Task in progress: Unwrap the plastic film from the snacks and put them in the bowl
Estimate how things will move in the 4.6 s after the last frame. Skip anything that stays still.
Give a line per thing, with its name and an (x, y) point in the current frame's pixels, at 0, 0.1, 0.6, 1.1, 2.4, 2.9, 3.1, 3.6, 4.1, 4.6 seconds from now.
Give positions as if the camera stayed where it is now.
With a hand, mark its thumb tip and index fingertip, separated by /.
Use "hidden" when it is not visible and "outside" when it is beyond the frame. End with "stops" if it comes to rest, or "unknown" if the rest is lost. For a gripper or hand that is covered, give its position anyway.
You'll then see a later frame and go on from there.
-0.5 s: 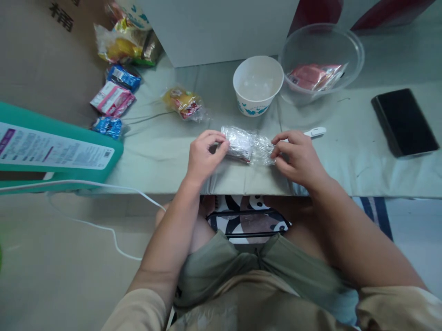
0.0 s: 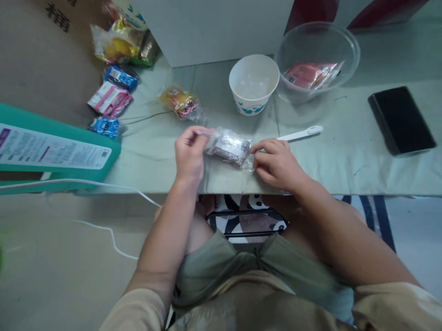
white, brown and blue snack packet: (230, 149) (224, 153) (237, 148) (234, 148) (246, 175) (309, 123) (310, 56) (311, 59) stops
clear plastic film: (230, 147) (218, 147) (230, 148) (221, 153) (210, 159) (222, 165) (226, 173) (228, 163) (245, 149) (235, 142)
left hand: (208, 135)/(207, 136) (186, 133)/(181, 134) (204, 142)/(201, 147) (174, 144)/(170, 141) (162, 120)/(161, 135) (174, 128)/(172, 134) (189, 126)/(184, 135) (171, 117)/(172, 131) (198, 133)/(188, 117) (196, 135)/(192, 133)
right hand: (259, 165)/(257, 170) (265, 160)/(262, 164) (244, 168)/(235, 165) (238, 162)/(229, 151) (243, 184)/(243, 168) (305, 139)/(312, 98) (308, 88)/(329, 35) (271, 132)/(268, 135) (308, 111)/(299, 118) (280, 130)/(282, 130)

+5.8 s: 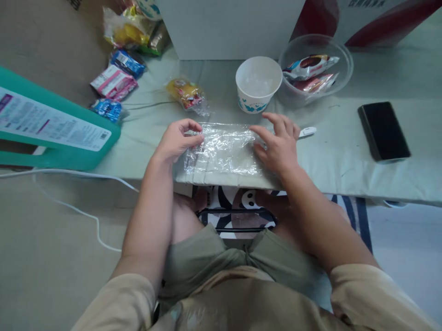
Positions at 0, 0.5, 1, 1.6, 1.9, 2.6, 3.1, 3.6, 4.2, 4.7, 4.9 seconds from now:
clear plastic film: (224, 150) (228, 153) (232, 175) (250, 142) (246, 145) (242, 158) (241, 150) (248, 140) (253, 145) (272, 55) (267, 65)
left hand: (205, 139)/(200, 131) (198, 136)/(197, 125) (213, 152)/(213, 131) (250, 147)/(248, 136) (237, 139)/(238, 140) (228, 141)/(221, 145) (233, 144)/(231, 140) (225, 135)/(215, 130) (253, 139)/(246, 134) (262, 73)/(265, 62) (260, 96)/(266, 90)
right hand: (256, 145)/(249, 131) (255, 172)/(252, 171) (237, 181)/(239, 179) (255, 146)/(258, 147) (252, 144)/(253, 145) (269, 141)/(266, 139) (256, 145)/(257, 141) (262, 142)/(271, 132) (269, 139)/(256, 139) (264, 123)/(261, 130) (264, 119)/(263, 128)

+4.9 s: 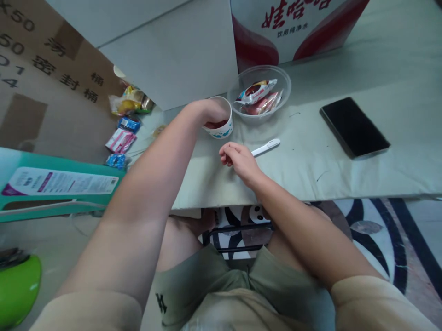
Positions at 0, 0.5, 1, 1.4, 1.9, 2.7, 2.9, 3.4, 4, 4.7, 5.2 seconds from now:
white utility knife: (264, 148) (264, 148) (264, 148) (264, 148) (264, 148) (264, 148) (264, 148) (264, 148) (254, 150) (211, 169) (216, 172)
clear plastic film: (213, 106) (213, 120) stops
red and yellow snack packet: (159, 132) (159, 132) (163, 137) (202, 171) (196, 170) (204, 179) (205, 178) (203, 178) (190, 164) (196, 162) (196, 163)
clear plastic film: (170, 139) (170, 139) (170, 138) (194, 169) (196, 168) (206, 176) (207, 175) (204, 178) (192, 164) (198, 162) (199, 162)
left hand: (224, 125)/(224, 120) (192, 93)/(197, 97) (173, 133)/(169, 130) (186, 158)/(204, 158) (189, 151)/(190, 151) (203, 172)/(207, 174) (213, 190)/(211, 177) (211, 179)/(207, 162) (190, 165)/(183, 156) (201, 164)/(190, 155) (200, 162)/(189, 156)
right hand: (220, 148)/(220, 155) (219, 152)/(219, 159) (212, 158)/(213, 164) (205, 170)/(213, 147) (210, 193)/(200, 167) (209, 182)/(212, 182) (207, 179)/(214, 178) (206, 180)/(206, 181) (259, 154)/(254, 149) (216, 172)/(218, 178) (223, 174)/(227, 181)

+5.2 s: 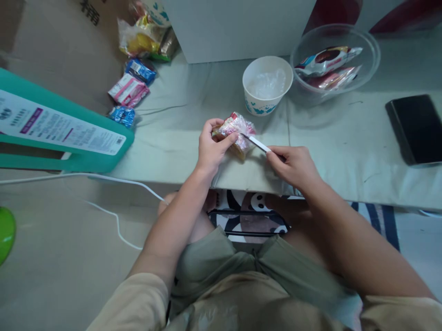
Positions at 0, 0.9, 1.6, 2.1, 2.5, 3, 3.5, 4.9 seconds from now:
white utility knife: (265, 149) (310, 133) stops
red and yellow snack packet: (235, 134) (249, 151) (248, 146) (248, 148) (246, 149) (244, 150) (260, 153) (334, 61)
clear plastic film: (238, 133) (245, 153) (245, 146) (245, 144) (240, 144) (236, 155) (235, 155) (247, 154)
left hand: (240, 133)/(224, 125) (228, 131)/(227, 136) (195, 125)/(188, 126) (219, 125)/(212, 134) (211, 118)/(205, 131) (223, 128)/(215, 139) (218, 131)/(217, 136) (224, 134)/(226, 141)
right hand: (268, 154)/(264, 163) (270, 159)/(260, 140) (308, 139)/(301, 131) (276, 145)/(268, 134) (260, 157)/(256, 160) (259, 158)/(257, 150) (261, 161)/(254, 139) (321, 64)/(342, 39)

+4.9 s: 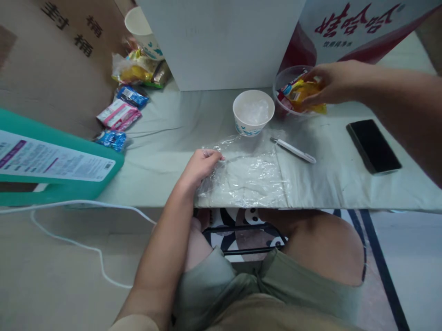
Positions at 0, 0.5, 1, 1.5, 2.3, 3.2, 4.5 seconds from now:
clear plastic film: (243, 173) (243, 170) (238, 170) (244, 171) (252, 173) (253, 179) (254, 242)
left hand: (221, 155)/(223, 162) (222, 154)/(223, 161) (211, 150)/(207, 153) (230, 204)/(229, 204) (207, 160)/(203, 161) (212, 178)/(211, 160) (238, 223)/(255, 217)
right hand: (297, 97)/(309, 79) (296, 83)/(311, 96) (261, 216)/(248, 191) (274, 199)/(269, 196) (296, 168)/(306, 160) (299, 182)/(295, 160) (302, 205)/(302, 186)

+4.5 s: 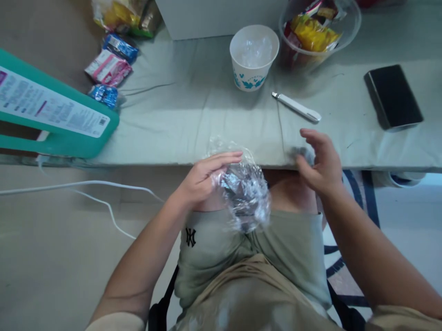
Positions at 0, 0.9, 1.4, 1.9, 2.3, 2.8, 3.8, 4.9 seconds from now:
clear plastic film: (242, 187) (247, 183) (255, 176) (252, 187) (261, 167) (275, 148) hidden (253, 60)
pink and white wrapped snack packet: (108, 70) (108, 70) (108, 70) (108, 70) (108, 70) (108, 70) (108, 70) (232, 117)
left hand: (227, 170)/(245, 164) (223, 145)/(237, 148) (244, 175)/(244, 173) (227, 169)/(230, 181) (240, 172)/(239, 164) (278, 153)/(277, 142) (143, 109)/(146, 117) (182, 104)/(186, 102)
right hand: (296, 159)/(298, 136) (281, 153)/(271, 150) (268, 169)/(266, 157) (278, 174)/(270, 186) (266, 180)/(275, 181) (273, 159)/(286, 140) unknown

